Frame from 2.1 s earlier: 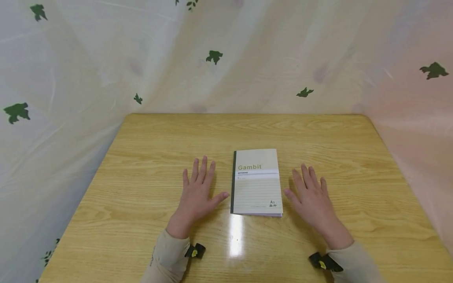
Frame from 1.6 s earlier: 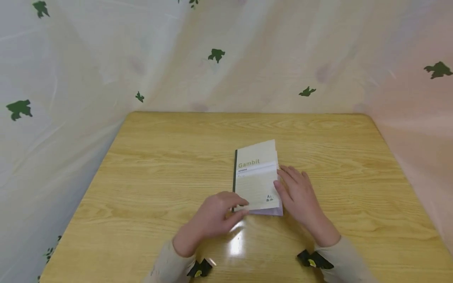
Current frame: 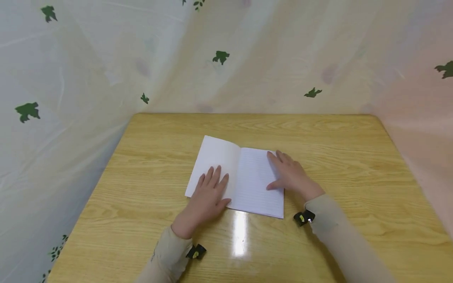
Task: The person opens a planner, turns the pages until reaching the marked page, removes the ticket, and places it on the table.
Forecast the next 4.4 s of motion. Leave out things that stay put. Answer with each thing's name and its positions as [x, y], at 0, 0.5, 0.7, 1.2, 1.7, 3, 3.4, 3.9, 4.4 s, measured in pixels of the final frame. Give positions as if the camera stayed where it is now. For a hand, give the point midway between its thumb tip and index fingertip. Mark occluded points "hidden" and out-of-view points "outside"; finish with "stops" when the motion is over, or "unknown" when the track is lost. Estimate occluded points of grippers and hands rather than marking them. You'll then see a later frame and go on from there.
left hand: [229, 188] [231, 194] [232, 196] [233, 197] [233, 193] [219, 185] [225, 192] [225, 194] unknown
right hand: [268, 170] [264, 160] [264, 157] [264, 156] [268, 165] [247, 184] [258, 177] [270, 162] [269, 162]

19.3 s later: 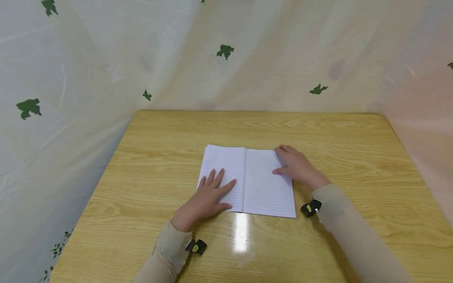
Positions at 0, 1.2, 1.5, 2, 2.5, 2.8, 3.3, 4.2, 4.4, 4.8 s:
right hand: [275, 160] [274, 156] [274, 157] [253, 181] [243, 193] [239, 194] [240, 199] [249, 180] [265, 163] [270, 156]

